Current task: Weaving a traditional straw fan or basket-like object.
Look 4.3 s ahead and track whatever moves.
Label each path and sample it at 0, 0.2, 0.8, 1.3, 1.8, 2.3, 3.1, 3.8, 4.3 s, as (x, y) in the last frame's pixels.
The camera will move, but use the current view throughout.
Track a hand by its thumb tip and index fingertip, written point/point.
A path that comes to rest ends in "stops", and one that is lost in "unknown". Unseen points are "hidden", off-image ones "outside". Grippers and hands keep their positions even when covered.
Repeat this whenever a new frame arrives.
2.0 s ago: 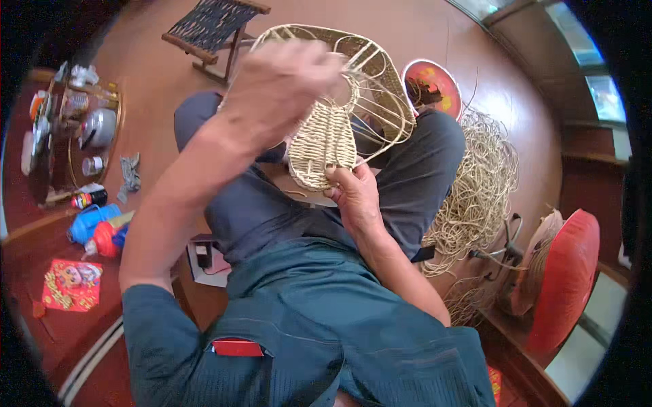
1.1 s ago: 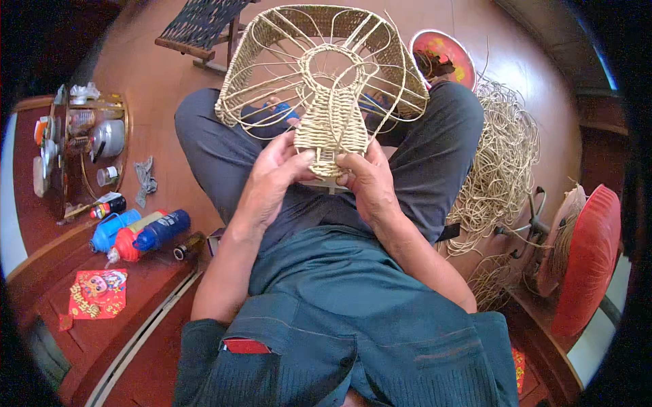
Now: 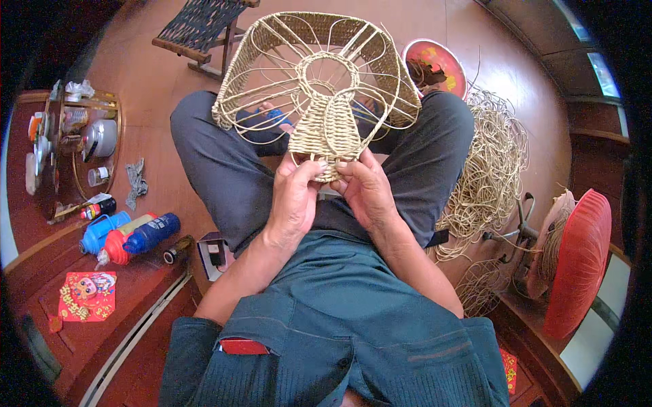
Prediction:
straw weaving strand: (385, 114) (384, 123) (382, 135) (378, 130) (373, 130) (248, 162) (188, 181) (215, 126) (228, 144)
left hand: (318, 161)/(318, 134) (320, 163)/(321, 135) (315, 155)/(306, 132) (298, 155)/(291, 137) (287, 159)/(293, 139) (202, 163)/(208, 148) (89, 190)/(93, 202) (268, 169)/(269, 170) (292, 158)/(299, 148)
right hand: (342, 164)/(341, 138) (342, 165)/(341, 138) (340, 163)/(341, 140) (341, 163)/(341, 139) (342, 163)/(343, 140) (345, 164)/(367, 129) (291, 171)/(293, 162) (301, 159)/(313, 154) (303, 173)/(306, 163)

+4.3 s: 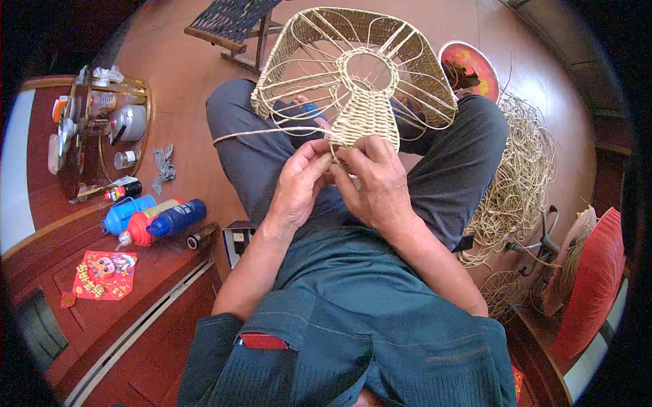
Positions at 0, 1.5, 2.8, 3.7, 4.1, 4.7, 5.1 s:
straw weaving strand: (265, 132) (275, 158) (272, 122) (272, 155) (275, 155) (273, 163) (273, 165)
left hand: (328, 150)/(336, 141) (314, 159)/(321, 142) (150, 143)/(149, 136) (346, 182)/(343, 161) (347, 180)/(339, 162) (342, 180)/(338, 160) (341, 179)/(337, 162)
right hand: (340, 167)/(344, 157) (337, 177)/(339, 167) (338, 162)/(345, 158) (363, 158)/(373, 146) (364, 168)/(360, 149) (360, 165)/(354, 145) (357, 161)/(358, 141)

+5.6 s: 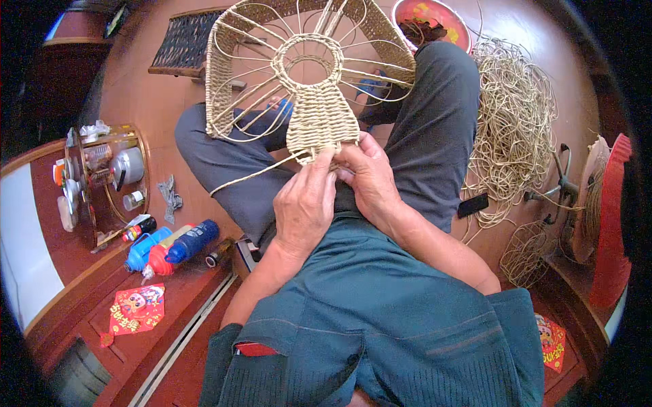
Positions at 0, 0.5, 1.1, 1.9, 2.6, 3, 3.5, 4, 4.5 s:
straw weaving strand: (253, 176) (254, 174) (235, 182) (245, 177) (239, 185) (237, 189) (238, 188) (238, 195) (249, 187)
left hand: (330, 176)/(329, 146) (334, 167)/(335, 149) (292, 162)/(289, 146) (311, 160)/(315, 145) (305, 157)/(305, 148) (300, 157)/(301, 148) (304, 152)/(302, 144) (307, 153)/(307, 144) (341, 148)/(342, 136)
right hand: (337, 148)/(339, 133) (355, 150)/(346, 134) (340, 146)/(331, 125) (342, 144)/(340, 132) (343, 147)/(330, 130) (351, 145)/(341, 130) (343, 146)/(347, 124) (361, 140)/(353, 117) (357, 148)/(356, 120)

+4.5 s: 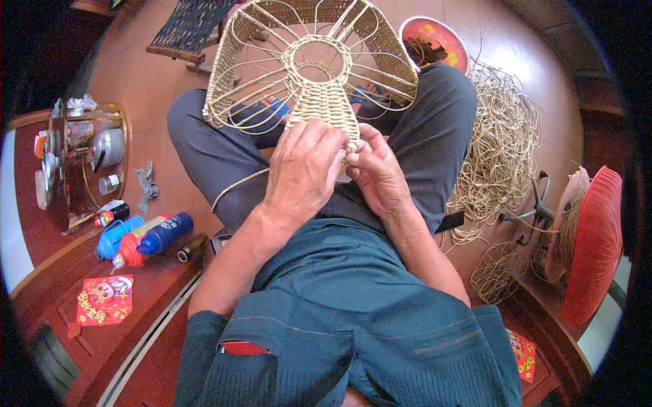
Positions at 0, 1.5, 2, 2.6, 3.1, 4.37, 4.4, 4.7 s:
straw weaving strand: (240, 181) (357, 151) (393, 148) (438, 163) (417, 167) (421, 161) stops
left hand: (340, 152)/(343, 141) (333, 164)/(338, 154) (346, 159)/(346, 152) (354, 154)/(345, 154) (344, 152)/(339, 150) (347, 165)/(357, 154) (348, 165)/(360, 152) (348, 164)/(363, 148)
right hand: (353, 154)/(354, 128) (380, 149)/(381, 151) (428, 147)/(443, 139) (513, 157)/(516, 149) (357, 175)/(348, 155) (349, 156)/(353, 143) stops

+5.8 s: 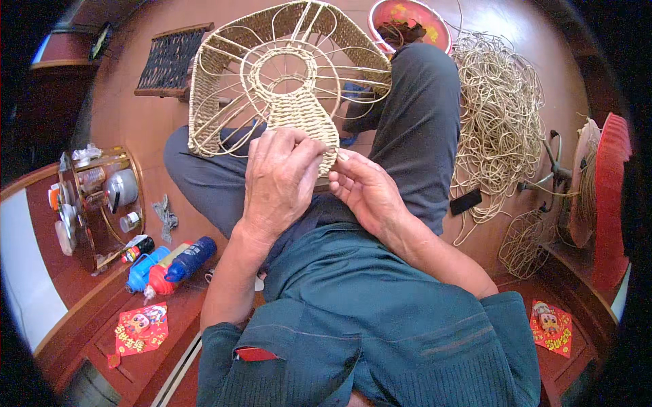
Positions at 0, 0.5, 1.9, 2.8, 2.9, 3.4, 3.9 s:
straw weaving strand: (306, 46) (295, 47) (346, 155) (351, 121) (368, 100) (391, 114) (399, 113)
left hand: (313, 158)/(320, 147) (321, 156)/(324, 144) (339, 166)/(337, 145) (167, 151)/(179, 150) (216, 142)/(229, 141) (299, 156)/(306, 150) (269, 161)/(267, 148)
right hand: (344, 152)/(335, 153) (340, 155)/(329, 150) (339, 163)/(342, 144) (453, 99)/(442, 89) (437, 102)/(435, 84) (336, 161)/(332, 147) (360, 147)/(362, 138)

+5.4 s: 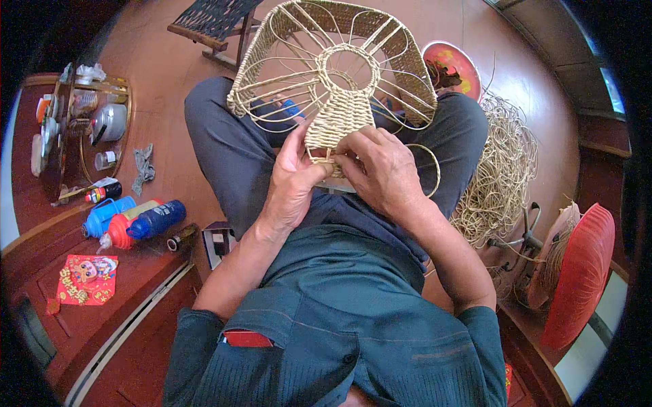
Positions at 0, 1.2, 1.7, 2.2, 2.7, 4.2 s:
straw weaving strand: (437, 165) (433, 168) (244, 157) (211, 175) (292, 158) (265, 156)
left hand: (331, 165)/(322, 120) (319, 156)/(325, 149) (183, 164)/(185, 160) (122, 185)/(117, 179) (276, 158)/(273, 158) (294, 162)/(300, 144)
right hand: (343, 158)/(349, 152) (332, 168)/(328, 157) (325, 176)/(327, 156) (332, 177)/(332, 148) (346, 176)/(364, 148) (333, 154)/(336, 149)

